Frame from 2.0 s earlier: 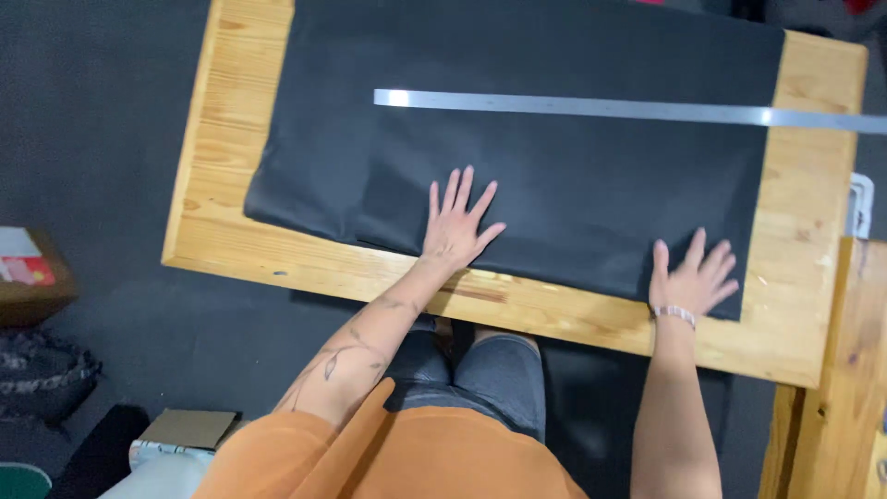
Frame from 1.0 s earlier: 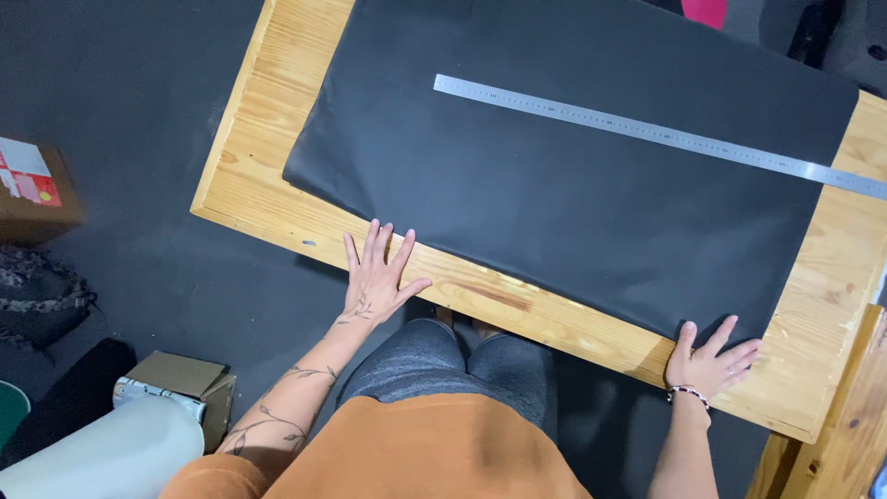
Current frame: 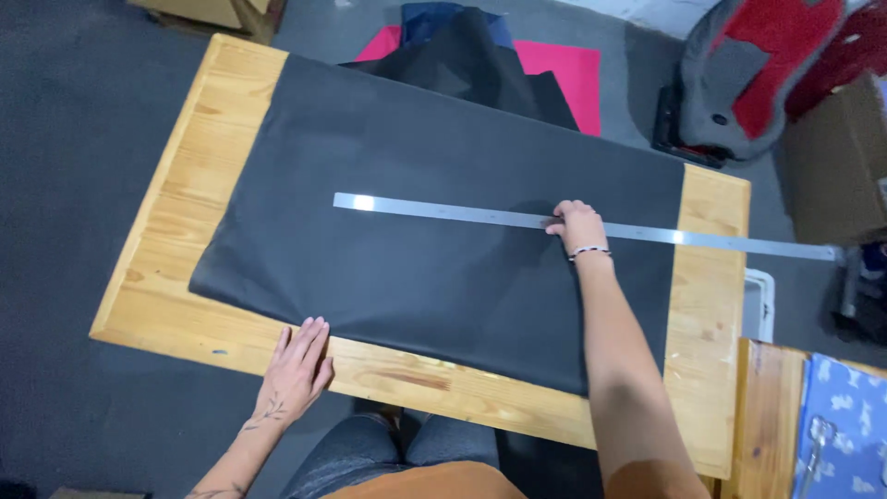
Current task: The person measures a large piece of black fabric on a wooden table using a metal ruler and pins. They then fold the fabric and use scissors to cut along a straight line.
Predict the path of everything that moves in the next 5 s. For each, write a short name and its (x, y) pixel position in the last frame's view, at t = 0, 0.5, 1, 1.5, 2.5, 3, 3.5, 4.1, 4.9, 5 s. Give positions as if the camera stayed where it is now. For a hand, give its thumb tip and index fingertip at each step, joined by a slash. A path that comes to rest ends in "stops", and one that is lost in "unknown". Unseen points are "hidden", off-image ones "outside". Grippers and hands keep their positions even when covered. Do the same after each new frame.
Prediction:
long metal ruler: (589, 227) (578, 232) (525, 266) (548, 383) (504, 385) (525, 373) (595, 373) (635, 377) (648, 377) (579, 381)
left hand: (329, 357)/(329, 326) (329, 356)/(329, 325) (326, 359)/(324, 327) (320, 360)/(323, 327) (344, 359)/(330, 324) (348, 362)/(334, 324) (347, 359)/(333, 322) (341, 365)/(329, 324) stops
right hand: (548, 229)/(556, 214) (551, 228)/(562, 218) (526, 255)/(545, 256) (542, 367)/(569, 372) (521, 372)/(551, 375) (538, 369)/(561, 369) (617, 410)/(627, 386) (623, 414)/(635, 388) (635, 411)/(641, 391) (654, 400)/(648, 392)

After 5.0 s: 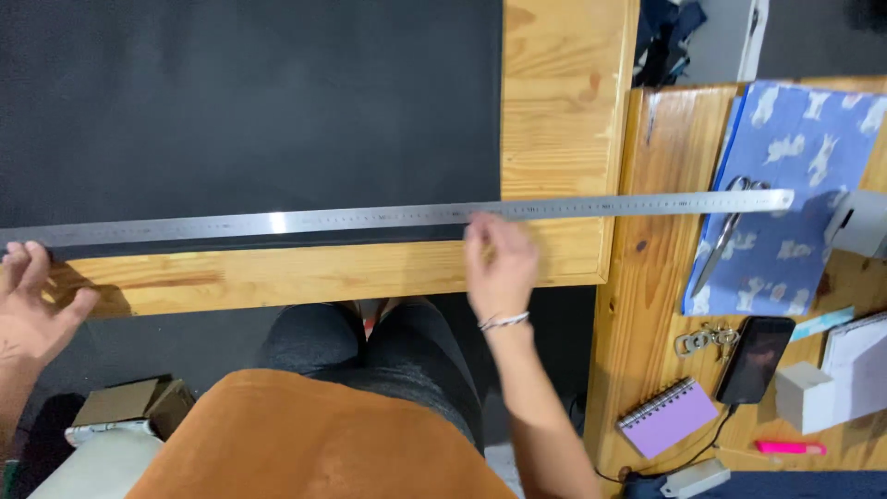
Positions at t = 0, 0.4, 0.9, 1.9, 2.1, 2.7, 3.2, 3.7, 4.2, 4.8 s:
large black fabric: (249, 118) (249, 118) (249, 118) (191, 30) (187, 29) (200, 32) (217, 37) (230, 26) (230, 35) (213, 52)
long metal ruler: (409, 216) (379, 224) (250, 263) (165, 224) (165, 224) (165, 224) (165, 224) (165, 224) (165, 224) (343, 223)
left hand: (91, 292)/(38, 243) (97, 293)/(34, 244) (92, 295)/(17, 254) (22, 247)/outside outside outside (3, 250)/outside (35, 241)/(16, 244) (27, 258)/(37, 254) (40, 288)/(58, 288)
right hand: (474, 227)/(473, 215) (521, 148)/(532, 165) (533, 127)/(537, 127) (24, 236)/(17, 242) (34, 240)/(27, 240) (56, 242)/(52, 236) (42, 238)/(34, 237) (14, 249)/(9, 221) (179, 276)/(151, 238) (306, 203)/(312, 177)

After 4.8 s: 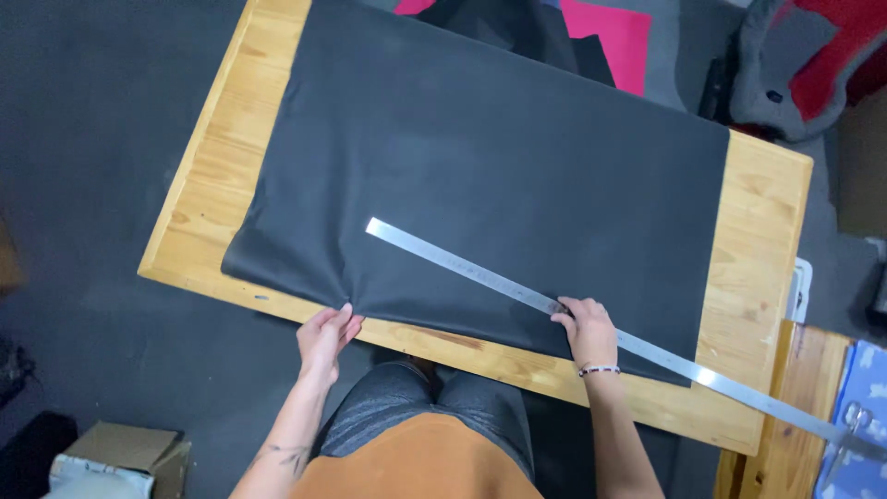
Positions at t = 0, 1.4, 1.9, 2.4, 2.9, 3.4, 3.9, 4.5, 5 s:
large black fabric: (485, 201) hidden hidden (395, 217) (441, 223) (493, 233) (473, 228) (461, 268) (472, 262)
long metal ruler: (624, 340) (683, 279) (674, 286) (702, 292) (684, 299) (695, 285) (706, 319) stops
right hand: (551, 317)/(560, 300) (652, 204)/(668, 177) (643, 222)/(664, 211) (708, 230)/(710, 240) (720, 259)/(716, 257) (729, 265)/(736, 259) (613, 281)/(630, 258) (618, 394)/(633, 391) (582, 245)/(587, 228)

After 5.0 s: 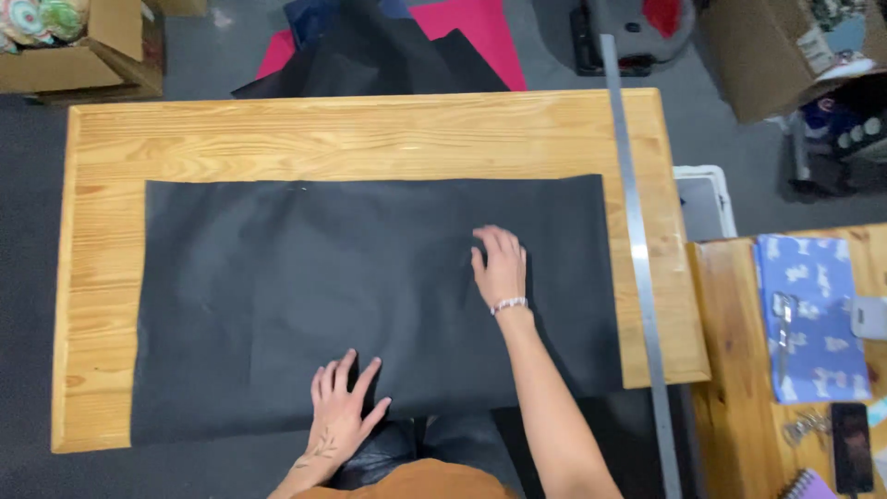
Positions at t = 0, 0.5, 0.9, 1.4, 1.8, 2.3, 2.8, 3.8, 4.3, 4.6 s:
large black fabric: (374, 312) (369, 305) (383, 304) (387, 304) (386, 302) (386, 306) (385, 298) (391, 299) stops
left hand: (387, 400)/(376, 361) (416, 308)/(414, 300) (464, 240)/(460, 244) (463, 245)/(464, 245) (464, 248)/(467, 247) (464, 251)/(468, 251) (466, 190)/(459, 189) (429, 201)/(415, 193) (329, 215)/(327, 210) (332, 215)/(332, 218)
right hand: (476, 251)/(474, 234) (475, 208)/(472, 202) (483, 239)/(474, 235) (463, 234)/(455, 225) (446, 212)/(442, 197) (448, 231)/(442, 221) (477, 210)/(479, 199) (490, 198)/(491, 194) (363, 220)/(365, 217) (348, 221)/(348, 216)

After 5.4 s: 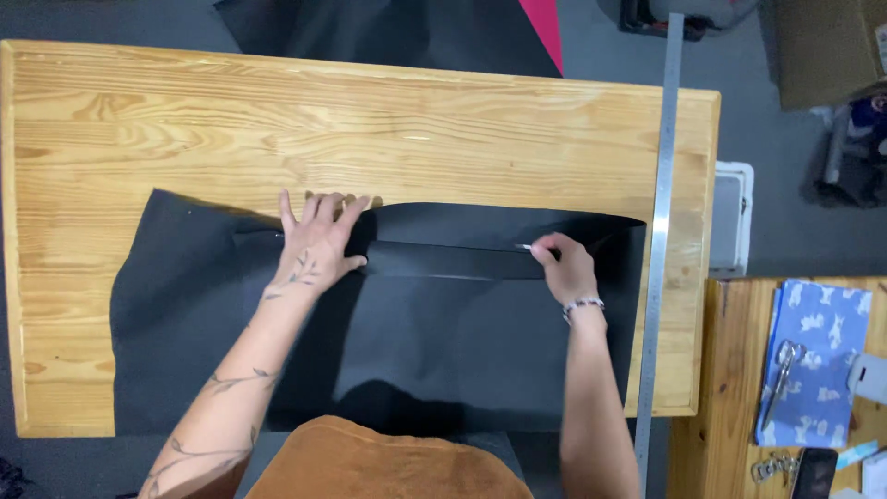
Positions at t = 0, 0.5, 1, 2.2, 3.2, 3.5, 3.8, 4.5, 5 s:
large black fabric: (381, 326) (385, 342) (382, 331) (311, 272) (406, 293) (398, 295) (358, 283) (353, 289) (364, 285)
small sewing pin: (524, 247) (545, 271) (566, 296) hidden (558, 331) (562, 330) (536, 326) (535, 313) (538, 344)
left hand: (360, 267)/(363, 199) (384, 280)/(380, 234) (275, 332)/(224, 308) (404, 232)/(387, 163) (71, 255)/(42, 275) (113, 240)/(129, 244) (55, 227)/(12, 176) (148, 276)/(88, 262) (153, 267)/(86, 249)
right hand: (532, 246)/(537, 247) (622, 293)/(620, 294) (583, 303)/(586, 305) (575, 381)/(574, 382) (571, 331)/(574, 334) (574, 336)/(576, 339) (550, 333)/(552, 336) (549, 313)/(550, 312) (570, 285)/(612, 277)

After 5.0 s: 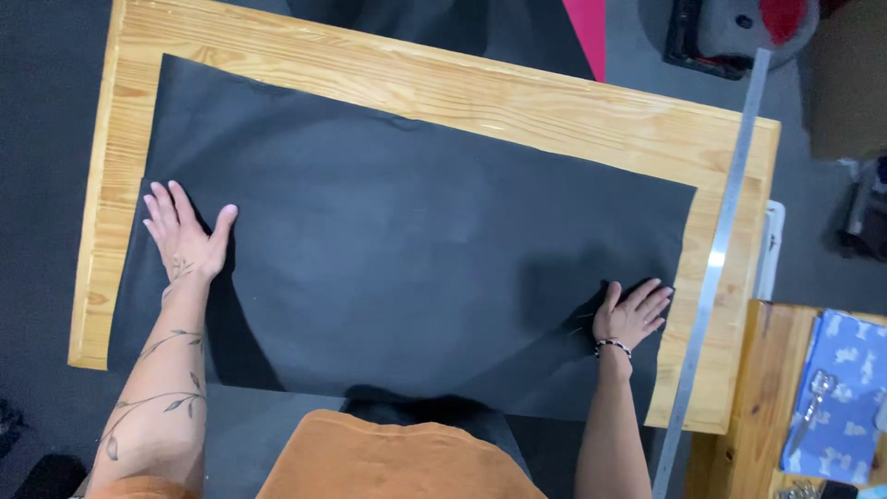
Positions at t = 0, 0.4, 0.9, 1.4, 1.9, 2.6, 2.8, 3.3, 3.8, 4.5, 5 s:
large black fabric: (409, 263) (415, 270) (436, 263) (425, 265) (393, 269) (406, 261) (406, 261) (406, 261) (406, 261) (388, 256) (386, 253)
left hand: (231, 209)/(171, 183) (257, 216)/(169, 184) (278, 235)/(172, 185) (285, 224)/(166, 187) (285, 229)/(178, 163) (299, 218)/(291, 216) (297, 217)/(290, 217) (294, 215)/(289, 216) (293, 215)/(286, 215) (274, 234)/(266, 220) (287, 248)/(277, 225)
right hand: (616, 284)/(658, 282) (616, 281)/(664, 281) (600, 283)/(669, 279) (586, 288)/(666, 282) (634, 306)/(674, 303) (605, 323)/(603, 322) (403, 242)/(399, 236) (313, 221)/(317, 218) (319, 221)/(323, 221) (316, 221)/(317, 222) (305, 220)/(302, 219)

